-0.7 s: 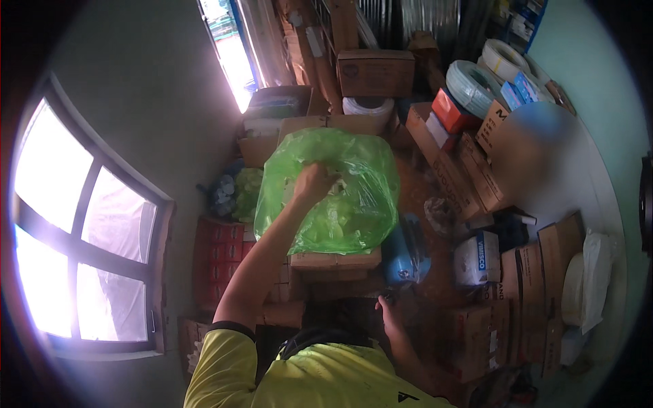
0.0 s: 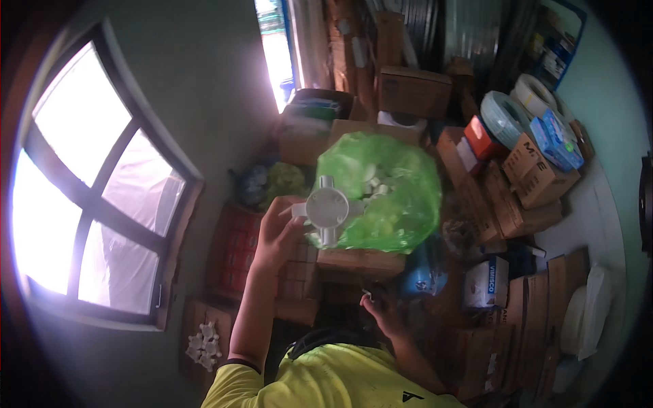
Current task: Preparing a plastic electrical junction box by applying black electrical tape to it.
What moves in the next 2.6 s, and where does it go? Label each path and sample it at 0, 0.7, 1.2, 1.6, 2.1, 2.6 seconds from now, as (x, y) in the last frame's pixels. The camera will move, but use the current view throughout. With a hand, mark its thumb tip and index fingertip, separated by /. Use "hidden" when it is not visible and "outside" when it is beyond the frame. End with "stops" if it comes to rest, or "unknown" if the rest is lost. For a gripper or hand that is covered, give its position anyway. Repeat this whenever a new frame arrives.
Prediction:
white plastic four-way junction box: (326, 208) (191, 310) (184, 329) (186, 329) (194, 331) (192, 331)
black electrical tape roll: (369, 298) (237, 334) (218, 345) (230, 341) (226, 355) (227, 342)
left hand: (301, 218)/(302, 203) (173, 308)/(176, 291) (172, 327)/(171, 314) (173, 323)/(172, 310) (189, 325)/(181, 312) (184, 325)/(179, 317)
right hand: (366, 299)/(365, 295) (231, 336)/(231, 325) (217, 350)/(212, 342) (224, 351)/(220, 339) (221, 339)/(216, 342) (212, 337)/(220, 336)

